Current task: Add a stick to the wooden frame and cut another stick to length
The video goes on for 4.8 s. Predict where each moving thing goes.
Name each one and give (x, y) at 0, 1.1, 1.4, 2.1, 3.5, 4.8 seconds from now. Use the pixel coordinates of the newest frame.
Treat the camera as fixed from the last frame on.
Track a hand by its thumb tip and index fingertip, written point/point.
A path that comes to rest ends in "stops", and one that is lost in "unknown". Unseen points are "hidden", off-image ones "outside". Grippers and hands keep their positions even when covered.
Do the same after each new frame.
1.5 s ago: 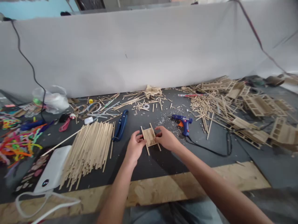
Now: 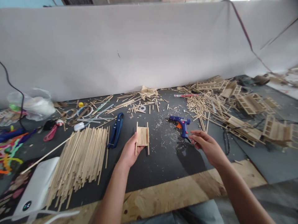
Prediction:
small wooden stick frame: (142, 136) (140, 136) (140, 136) (151, 156) (151, 152) (162, 144)
short wooden stick: hidden hidden (148, 111) (166, 129) (171, 128) hidden
left hand: (139, 133)/(144, 132) (138, 134)/(139, 131) (139, 134)/(141, 131) (150, 150)/(155, 150) (150, 145)/(149, 151) (144, 140)/(148, 141)
right hand: (192, 136)/(191, 133) (148, 113)/(151, 108) (148, 113)/(151, 111) (166, 133)/(161, 129) (171, 126)/(168, 127) (160, 142)/(153, 144)

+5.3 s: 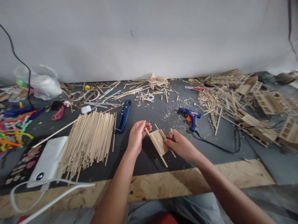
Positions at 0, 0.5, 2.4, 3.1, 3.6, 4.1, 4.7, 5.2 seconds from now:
short wooden stick: (172, 132) hidden (123, 115) (157, 154) (148, 159) (149, 160) (147, 160) (146, 157)
blue hand cutter: (123, 116) (123, 116) (130, 112) (195, 133) (195, 138) (194, 141) (195, 132) (190, 133)
left hand: (146, 122)/(146, 123) (129, 125)/(129, 122) (128, 123)/(126, 126) (169, 154)/(162, 165) (166, 159)/(161, 152) (166, 161)/(161, 164) (165, 158)/(158, 166) (168, 158)/(157, 167)

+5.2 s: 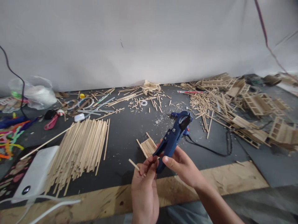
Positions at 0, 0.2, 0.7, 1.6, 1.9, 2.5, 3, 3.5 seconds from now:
short wooden stick: (135, 165) (135, 170) (146, 175) (141, 140) (140, 140) (138, 140) (133, 148) (140, 148)
blue hand cutter: (172, 140) (174, 140) (172, 142) (163, 188) (171, 189) (186, 181) (187, 180) (196, 193)
left hand: (156, 165)/(145, 175) (158, 168)/(148, 179) (166, 175)/(159, 168) (153, 149)/(152, 152) unknown
right hand: (165, 157)/(160, 147) (167, 158)/(161, 148) (167, 164)/(163, 156) outside/(160, 218) outside/(165, 221) (221, 205)/(185, 213) (224, 208)/(189, 206) (243, 223)/(196, 211)

